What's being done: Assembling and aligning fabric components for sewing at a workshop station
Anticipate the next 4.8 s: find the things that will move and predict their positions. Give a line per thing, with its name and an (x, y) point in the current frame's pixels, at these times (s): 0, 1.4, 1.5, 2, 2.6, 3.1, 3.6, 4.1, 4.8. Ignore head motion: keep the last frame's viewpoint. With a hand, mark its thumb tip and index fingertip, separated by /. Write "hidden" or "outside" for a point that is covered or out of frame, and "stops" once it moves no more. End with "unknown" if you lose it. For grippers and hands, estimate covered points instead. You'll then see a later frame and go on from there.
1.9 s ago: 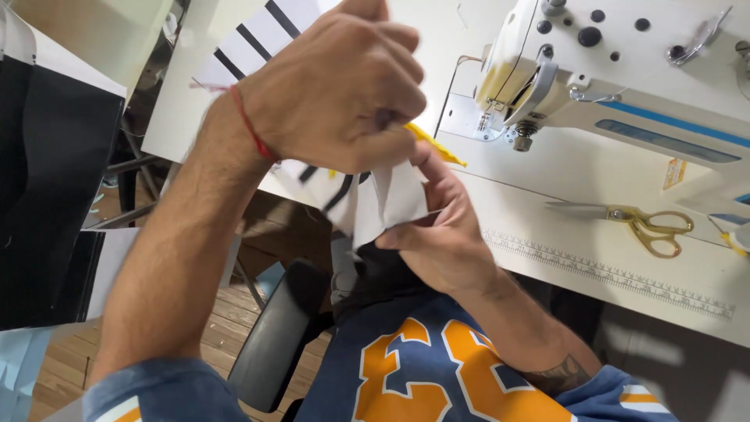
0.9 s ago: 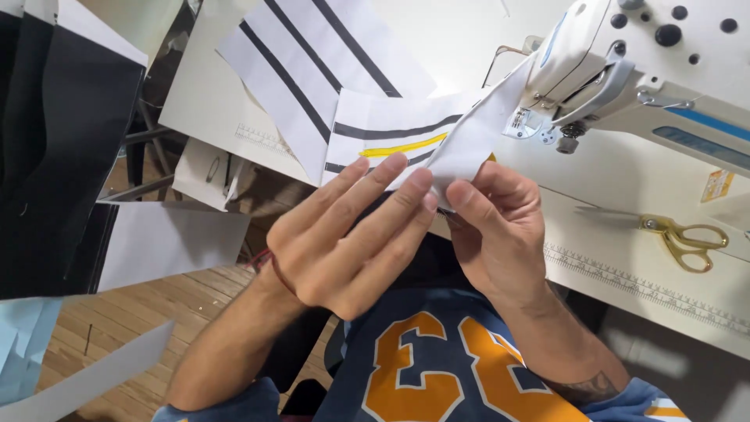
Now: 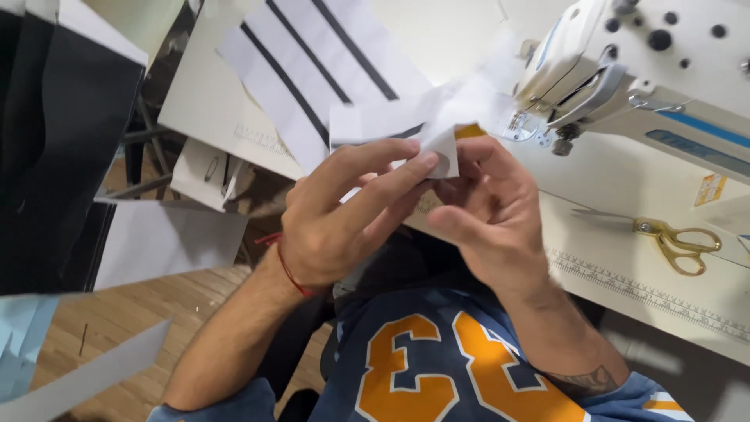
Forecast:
black and white fabric piece with yellow zipper: (422, 135) (523, 299) (520, 295) (514, 297) (520, 292) (523, 277) (486, 241) (497, 217) (510, 261)
left hand: (420, 174)/(427, 158) (533, 320)/(523, 317) (530, 319)/(523, 317) (524, 337)/(523, 323) (533, 329)/(526, 324) (514, 294)/(502, 299) (498, 150)/(496, 154) (514, 145)/(504, 156) (510, 302)/(513, 268)
right hand: (441, 207)/(447, 156) (571, 314)/(551, 313) (567, 316)/(546, 319) (553, 332)/(542, 328) (560, 326)/(544, 339) (545, 308)/(529, 299) (524, 164)/(530, 176) (503, 199)/(530, 156) (520, 317)/(533, 292)

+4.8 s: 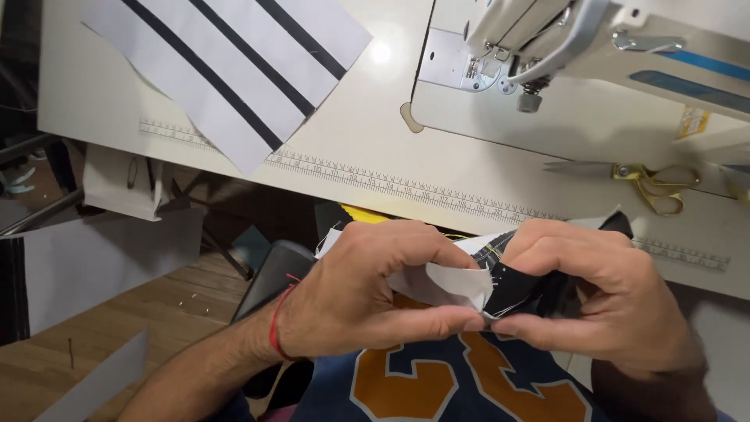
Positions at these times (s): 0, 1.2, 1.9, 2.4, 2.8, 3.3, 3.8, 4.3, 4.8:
black and white fabric piece with yellow zipper: (475, 264) (456, 290) (502, 306) (534, 309) (500, 314) (483, 289) (479, 257) (418, 276) (332, 285)
left hand: (477, 326)/(478, 277) (510, 339)/(519, 322) (493, 279)/(541, 240) (541, 264)/(575, 241) (478, 235)/(503, 218) (499, 257)/(497, 247) (484, 278)/(487, 256) (395, 294)/(394, 297) (378, 350)/(368, 333)
right hand: (492, 323)/(504, 293) (545, 290)/(536, 245) (556, 256)/(556, 197) (536, 185)/(570, 201) (504, 209)/(515, 218) (511, 246)/(511, 262) (478, 268)/(500, 276) (463, 374)/(433, 261) (413, 289)/(403, 277)

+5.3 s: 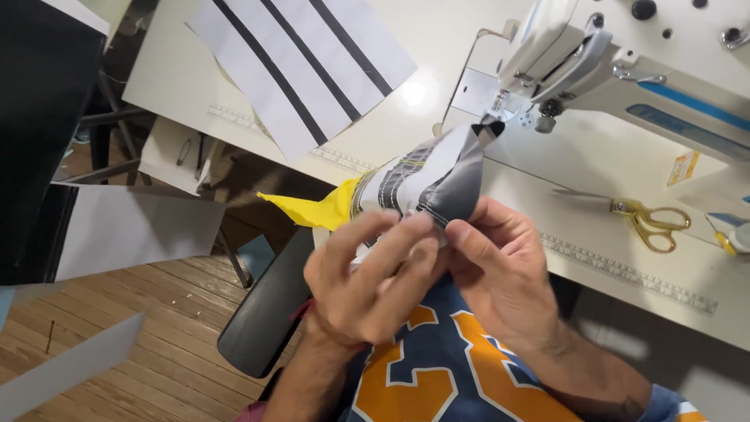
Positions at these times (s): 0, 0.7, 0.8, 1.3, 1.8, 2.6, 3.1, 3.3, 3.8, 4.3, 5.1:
black and white fabric piece with yellow zipper: (404, 193) (516, 267) (526, 273) (494, 290) (491, 301) (447, 315) (448, 324) (443, 319) (415, 278) (409, 285) (298, 328)
left hand: (438, 237)/(433, 245) (563, 295)/(542, 283) (568, 306)/(558, 302) (529, 350)/(526, 346) (523, 372)/(518, 361) (441, 411)/(448, 400) (417, 405)/(421, 408) (395, 418)/outside (409, 347)/(415, 369) (424, 323)/(427, 311) (215, 368)/(214, 364)
right hand: (455, 229)/(441, 215) (584, 262)/(567, 258) (586, 279)/(563, 270) (560, 337)/(540, 328) (539, 351)/(536, 345) outside outside outside (456, 376)/(463, 358) (440, 327)/(436, 323) (354, 127)/(345, 103)

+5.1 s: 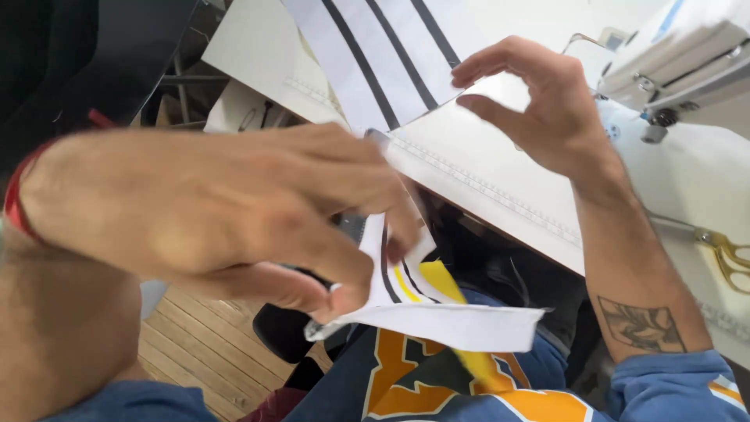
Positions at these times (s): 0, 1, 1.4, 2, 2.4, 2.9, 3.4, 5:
black and white fabric piece with yellow zipper: (416, 293) (282, 230) (297, 203) (274, 212) (261, 184) (213, 188) (303, 226) (316, 126)
white fabric panel with three black stripes: (393, 41) (393, 41) (393, 41) (408, 8) (424, 62) (436, 77) (429, 62) (429, 62)
gold-handled scissors: (709, 239) (709, 239) (709, 239) (709, 239) (709, 239) (709, 239) (709, 239) (676, 240)
left hand: (330, 320)/(326, 317) (116, 216)/(147, 236) (195, 260)/(235, 255) (262, 231)/(274, 227) (224, 201)/(233, 202) (131, 223)/(130, 226) (296, 333)/(305, 328) (171, 75)/(146, 96)
right hand: (452, 110)/(450, 83) (348, 157)/(343, 144) (353, 104)/(348, 107) (401, 115)/(396, 77) (448, 134)/(445, 116) (488, 131)/(527, 82) (427, 176)/(405, 106) (697, 260)/(693, 233)

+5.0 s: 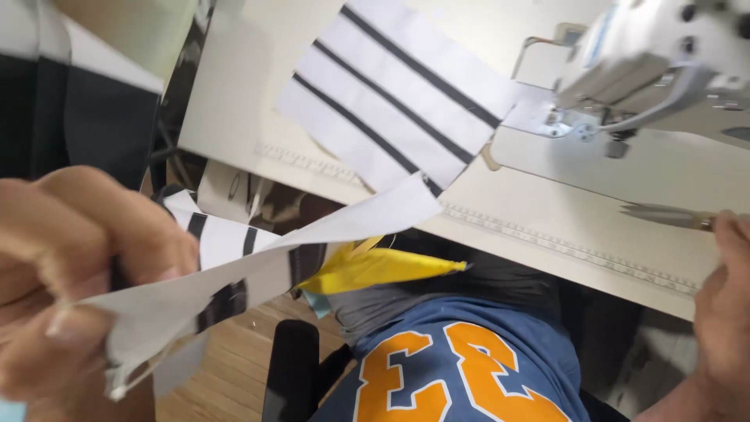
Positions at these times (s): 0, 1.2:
black and white fabric piece with yellow zipper: (264, 270) (454, 172)
gold-handled scissors: (703, 220) (626, 323)
left hand: (97, 310)/(93, 307) (375, 193)/(307, 221)
right hand: (727, 249)/(718, 219) (672, 396)/(571, 358)

